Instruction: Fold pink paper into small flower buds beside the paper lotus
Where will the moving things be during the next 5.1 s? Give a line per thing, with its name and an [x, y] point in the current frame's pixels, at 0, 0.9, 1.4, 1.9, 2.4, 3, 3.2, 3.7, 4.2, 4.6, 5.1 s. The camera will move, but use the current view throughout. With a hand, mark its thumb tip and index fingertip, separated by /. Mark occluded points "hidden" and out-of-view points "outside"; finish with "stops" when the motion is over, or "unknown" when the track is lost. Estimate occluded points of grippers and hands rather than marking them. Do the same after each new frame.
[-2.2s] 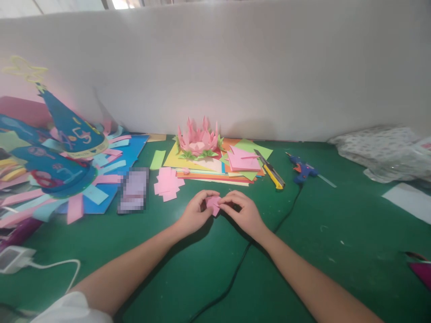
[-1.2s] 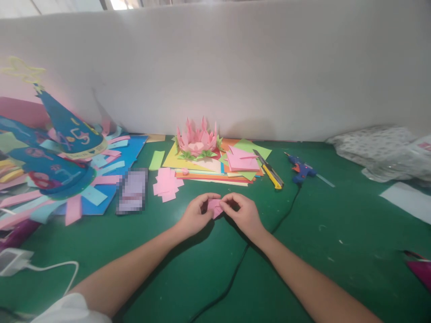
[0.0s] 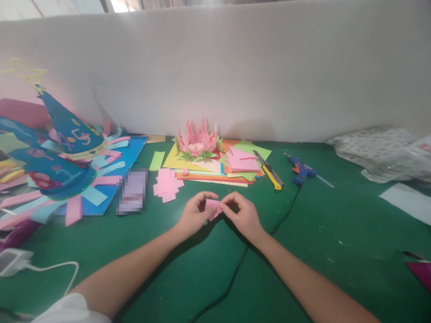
small folded pink paper: [213, 208] [211, 204] [214, 207] [220, 200] [220, 200] [220, 199] [221, 202] [221, 205] stops
left hand: [218, 206]/[217, 199] [214, 202]/[208, 194] [218, 206]/[211, 195] [215, 201]/[206, 195] [218, 209]/[220, 199] [218, 206]/[219, 203] [217, 206]/[218, 204] [220, 206]/[218, 198] [221, 206]/[218, 202] [220, 205]/[215, 197] [221, 204]/[217, 198]
right hand: [222, 204]/[223, 206] [225, 201]/[226, 202] [220, 204]/[214, 203] [223, 202]/[227, 200] [224, 202]/[223, 201] [221, 204]/[219, 202] [221, 203]/[218, 202] [222, 202]/[221, 204] [222, 203]/[222, 205] [221, 203]/[226, 198] [222, 203]/[227, 194]

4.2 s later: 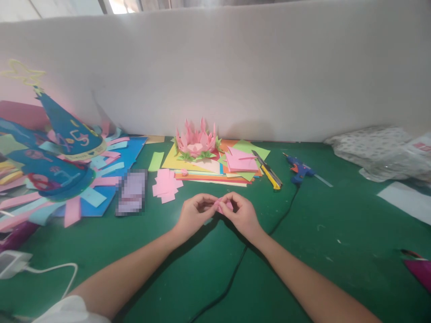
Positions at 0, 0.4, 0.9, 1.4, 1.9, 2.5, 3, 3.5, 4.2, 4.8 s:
small folded pink paper: [223, 206] [223, 204] [223, 204] [222, 202] [213, 199] [214, 199] [214, 199] [215, 200] stops
left hand: [220, 206]/[217, 202] [219, 205]/[214, 197] [220, 204]/[216, 198] [221, 208]/[215, 198] [214, 197]/[209, 201] [216, 198]/[213, 201] [220, 202]/[217, 203] stops
right hand: [221, 203]/[221, 205] [220, 203]/[225, 198] [221, 203]/[226, 194] [222, 200]/[228, 192] [222, 202]/[222, 204] [218, 206]/[217, 206] [220, 202]/[219, 205] [220, 202]/[221, 202] [221, 204]/[223, 201] [220, 204]/[218, 199]

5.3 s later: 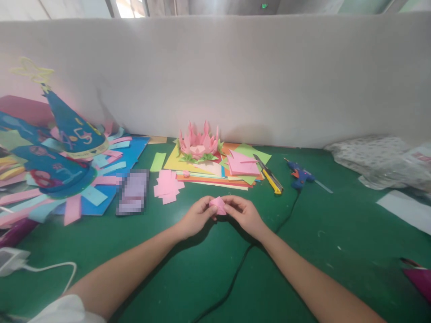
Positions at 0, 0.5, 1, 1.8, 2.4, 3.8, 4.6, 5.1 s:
left hand: [219, 206]/[219, 208] [219, 206]/[217, 210] [218, 205]/[215, 204] [220, 209]/[210, 202] [220, 209]/[211, 202] [217, 203]/[212, 199] [216, 204]/[214, 200] [218, 203]/[217, 201]
right hand: [224, 207]/[218, 201] [222, 207]/[220, 209] [224, 209]/[221, 208] [222, 217]/[221, 208] [222, 217]/[222, 207] [221, 211]/[216, 202] [223, 207]/[213, 202] [224, 206]/[214, 202]

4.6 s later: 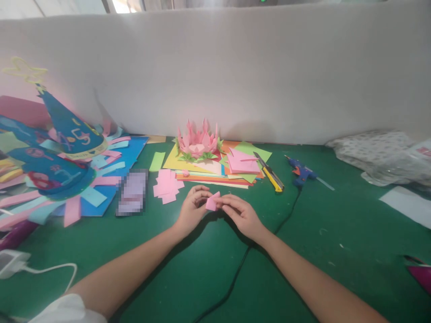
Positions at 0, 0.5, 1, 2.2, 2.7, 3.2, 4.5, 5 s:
right hand: [223, 206]/[213, 202] [224, 205]/[214, 202] [225, 204]/[219, 202] [226, 201]/[225, 204] [223, 204]/[219, 203] [223, 203]/[220, 203] [224, 201]/[227, 206] [224, 202]/[226, 206]

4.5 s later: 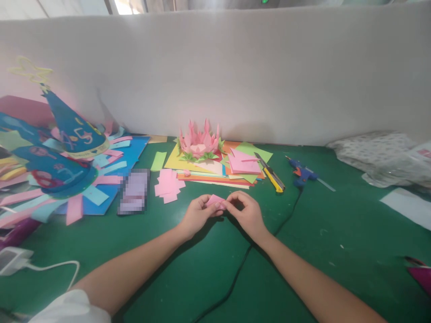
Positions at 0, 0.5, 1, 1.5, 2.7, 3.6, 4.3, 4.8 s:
right hand: [225, 201]/[228, 205] [225, 202]/[227, 206] [224, 202]/[225, 209] [225, 202]/[224, 211] [225, 204]/[223, 214] [223, 204]/[223, 214] [222, 206]/[223, 209] [226, 206]/[218, 206]

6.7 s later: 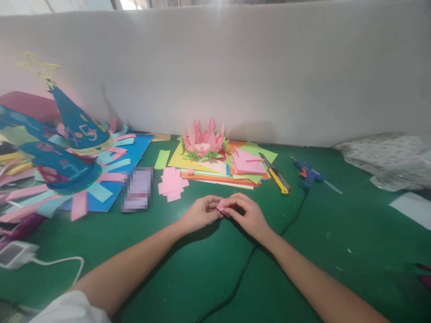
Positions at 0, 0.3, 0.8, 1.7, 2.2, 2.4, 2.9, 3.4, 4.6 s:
left hand: [227, 216]/[226, 203] [228, 210]/[229, 206] [228, 208]/[229, 208] [227, 205]/[224, 200] [223, 197]/[219, 204] [222, 196]/[216, 202] [225, 199]/[220, 204] [226, 200]/[222, 204] [224, 199]/[225, 204]
right hand: [226, 208]/[223, 207] [227, 206]/[225, 209] [226, 206]/[227, 210] [230, 203]/[230, 205] [232, 203]/[234, 199] [229, 206]/[225, 205] [226, 207]/[224, 207] [225, 211]/[221, 210] [228, 208]/[224, 207]

